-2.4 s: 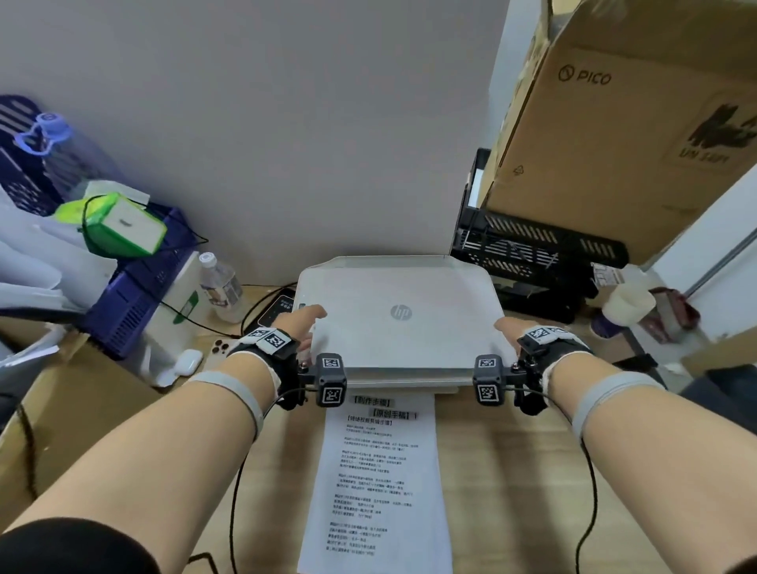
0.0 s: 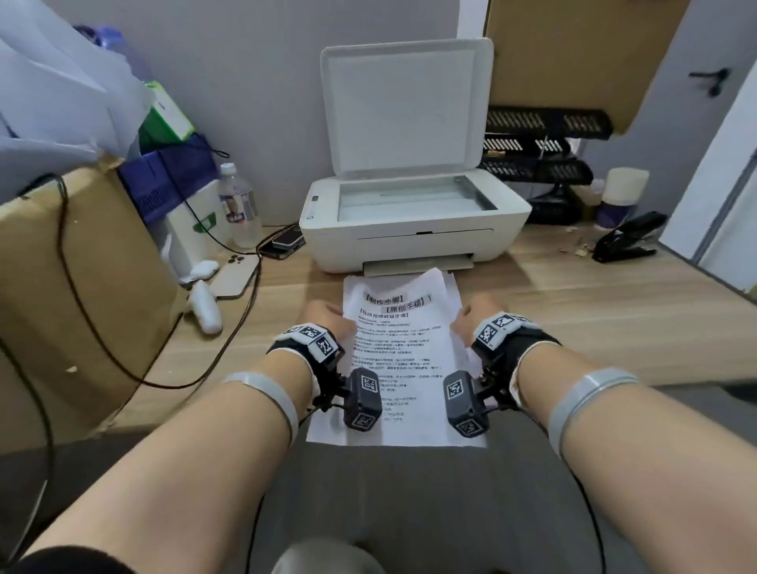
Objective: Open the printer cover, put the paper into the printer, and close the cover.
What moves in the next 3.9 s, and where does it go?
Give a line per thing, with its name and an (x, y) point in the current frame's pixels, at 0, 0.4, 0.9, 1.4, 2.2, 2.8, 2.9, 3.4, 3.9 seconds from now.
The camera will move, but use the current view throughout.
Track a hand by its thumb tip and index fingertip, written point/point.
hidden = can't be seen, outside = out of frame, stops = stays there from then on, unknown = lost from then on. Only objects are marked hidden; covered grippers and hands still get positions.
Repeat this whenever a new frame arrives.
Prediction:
white printer cover: (407, 109) (407, 109) (407, 109) (407, 109) (407, 109) (406, 104) (407, 107) (411, 112) (411, 171)
paper sheet with bold shaded headings: (400, 357) (401, 306) (420, 118) (404, 165) (415, 180) (403, 182) stops
left hand: (349, 326)/(342, 316) (353, 264)/(348, 267) (319, 108)/(334, 141) (358, 196)/(341, 179) (362, 211)/(355, 219) (347, 126)/(324, 116) (349, 111)/(324, 101) (338, 120)/(343, 115) (312, 205)/(313, 191)
right hand: (456, 325)/(457, 324) (443, 309)/(445, 301) (488, 104)/(467, 108) (458, 192)/(445, 185) (474, 200)/(469, 200) (422, 116)/(424, 111) (416, 106)/(419, 89) (389, 85)/(390, 62) (392, 190)/(383, 178)

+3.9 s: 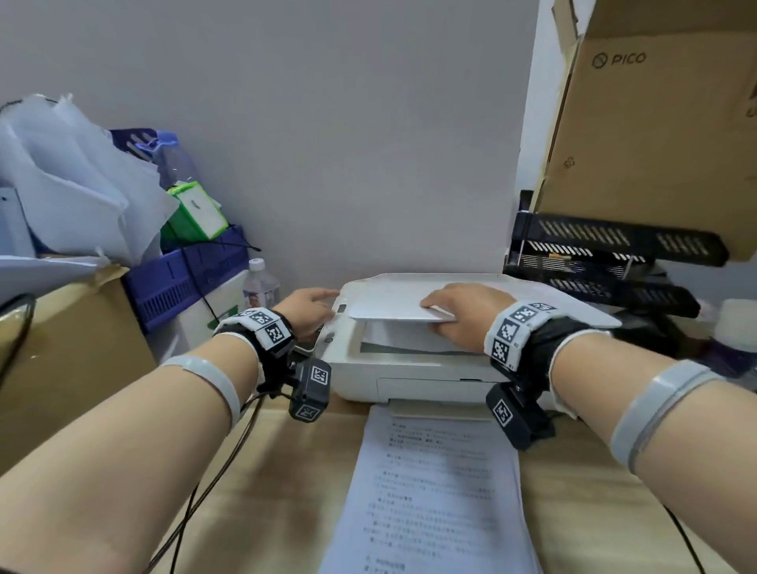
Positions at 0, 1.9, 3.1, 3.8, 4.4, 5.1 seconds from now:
white printer cover: (455, 296) (463, 317) (463, 317) (463, 317) (458, 319) (464, 257)
left hand: (333, 321)/(338, 300) (338, 321)/(331, 327) (322, 343)/(323, 331) (326, 336)/(328, 337) (360, 315)/(366, 319) (360, 259)/(354, 250)
right hand: (429, 322)/(420, 302) (410, 328)/(413, 318) (417, 336)/(417, 318) (413, 346)/(423, 329) (409, 358)/(417, 334) (427, 235)/(432, 219)

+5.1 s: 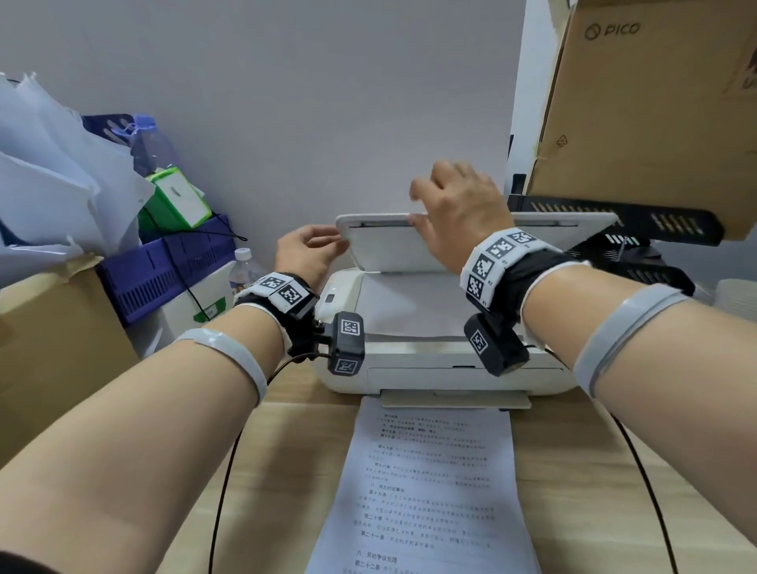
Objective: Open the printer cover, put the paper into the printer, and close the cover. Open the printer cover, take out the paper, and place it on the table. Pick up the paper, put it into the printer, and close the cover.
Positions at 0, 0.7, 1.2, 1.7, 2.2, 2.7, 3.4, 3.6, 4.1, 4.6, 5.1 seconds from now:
white printer cover: (455, 240) (444, 198) stops
paper sheet with bold shaded headings: (432, 304) (441, 298) (440, 314) (658, 248) outside outside stops
paper sheet with dense text: (432, 497) (432, 497) (432, 497) (432, 497) (432, 497) (432, 497) (428, 516) (437, 518) (496, 477) (497, 323) (459, 242)
left hand: (348, 245)/(342, 236) (375, 206)/(363, 181) (375, 243)/(384, 234) (506, 235)/(501, 250) outside/(752, 462) (634, 452)/(627, 446) (405, 451)/(413, 435) (395, 434)/(400, 412) (453, 395)/(426, 321) (418, 214)/(405, 225) (378, 246)/(381, 236)
right hand: (416, 217)/(422, 200) (442, 298)/(450, 281) (470, 371)/(454, 316) (717, 254)/(727, 275) outside (669, 454)/(668, 463) (501, 483)/(512, 488) (514, 481)/(523, 490) (547, 402)/(549, 407) (545, 298)/(546, 283) (583, 257)/(543, 239)

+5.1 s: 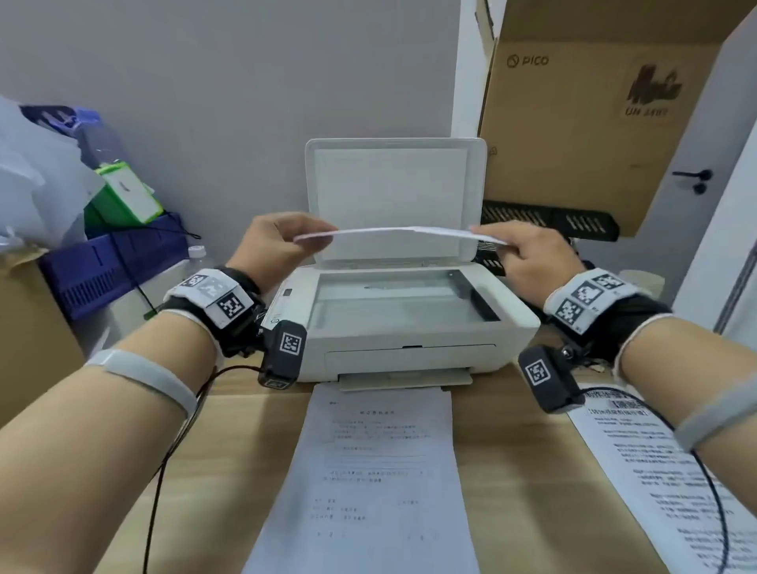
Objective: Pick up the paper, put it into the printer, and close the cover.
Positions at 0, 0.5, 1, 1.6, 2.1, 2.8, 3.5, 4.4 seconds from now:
white printer cover: (395, 199) (395, 199) (395, 199) (395, 199) (394, 199) (397, 211) (399, 290) (401, 292)
paper sheet with dense text: (405, 234) (393, 297) (393, 297) (390, 296) (390, 294) (388, 292) hidden hidden
left hand: (332, 236)/(334, 228) (334, 321)/(341, 315) (331, 319)/(342, 316) (319, 236)/(324, 235) (323, 205)/(300, 185) (303, 230)/(307, 216) (284, 309)/(283, 315) (281, 310)/(281, 322)
right hand: (505, 245)/(473, 231) (452, 306)/(454, 299) (451, 307)/(454, 296) (413, 284)/(409, 269) (404, 315)/(387, 302) (387, 219)/(366, 161) (357, 313)/(366, 308) (360, 312)/(360, 298)

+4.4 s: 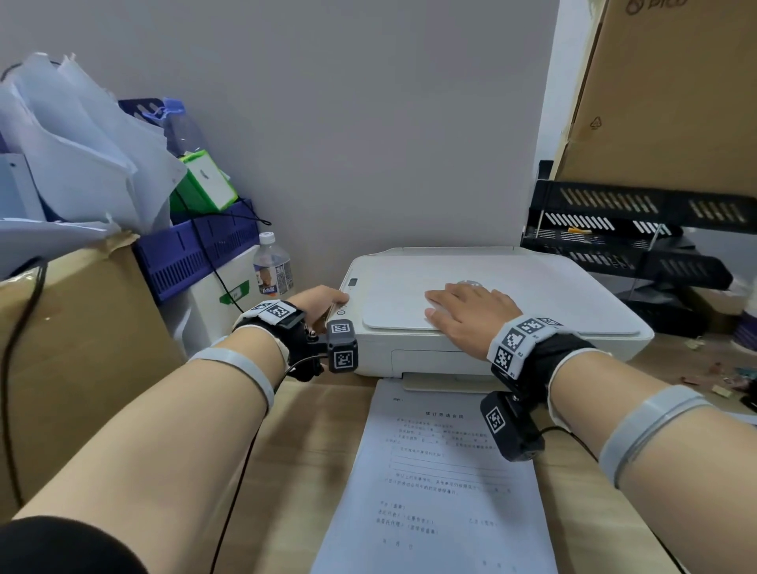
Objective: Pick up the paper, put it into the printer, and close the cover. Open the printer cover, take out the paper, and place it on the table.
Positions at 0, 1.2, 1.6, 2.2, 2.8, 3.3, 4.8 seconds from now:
white printer cover: (475, 288) (475, 288) (475, 288) (475, 288) (475, 288) (474, 287) (470, 183)
left hand: (347, 301)/(345, 313) (335, 298)/(327, 305) (336, 298)/(331, 308) (337, 298)/(334, 309) (338, 302)/(337, 313) (348, 277)/(346, 289) (403, 183)/(394, 172)
right hand: (430, 308)/(429, 292) (431, 310)/(429, 293) (431, 310)/(430, 292) (431, 310)/(430, 292) (421, 320)/(430, 294) (427, 323)/(440, 313) (466, 324)/(469, 294)

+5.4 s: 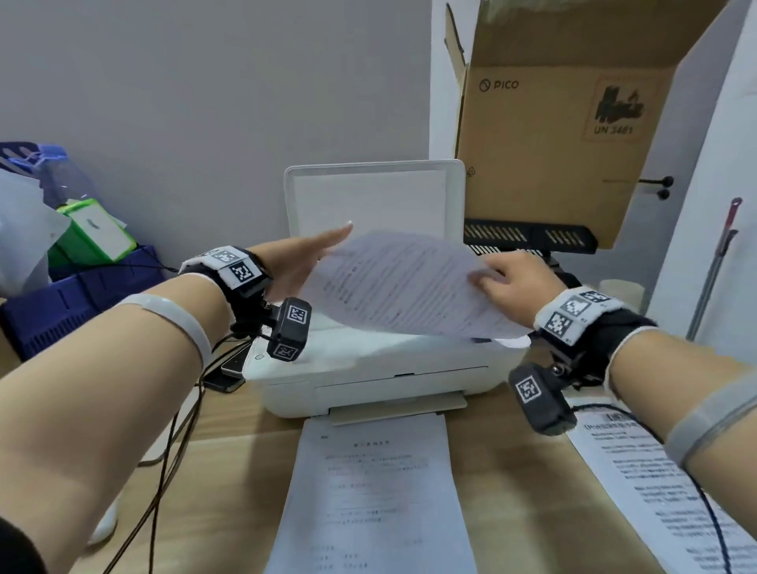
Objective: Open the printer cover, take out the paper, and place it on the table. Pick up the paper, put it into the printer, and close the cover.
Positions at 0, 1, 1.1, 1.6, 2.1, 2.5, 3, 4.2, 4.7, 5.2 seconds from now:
paper sheet with dense text: (408, 284) (708, 494) (690, 500) (648, 515) stops
paper form with sparse text: (373, 503) (373, 503) (373, 503) (373, 503) (388, 529) (392, 514) (410, 392) (384, 316) (383, 322) (384, 322)
left hand: (353, 231)/(366, 263) (593, 413)/(579, 389) (590, 419)/(573, 392) (426, 424)/(431, 430) (344, 434)/(347, 416) (342, 453)/(335, 422) (376, 319)/(367, 302) (338, 335)/(328, 342) (321, 348)/(332, 330) (327, 342)/(335, 326)
right hand: (475, 278)/(486, 296) outside outside (440, 494)/(478, 501) (448, 486)/(470, 498) (460, 469)/(465, 476) (461, 347)/(463, 349) (456, 330)/(453, 330) (459, 335)/(456, 333) (453, 336)/(456, 322)

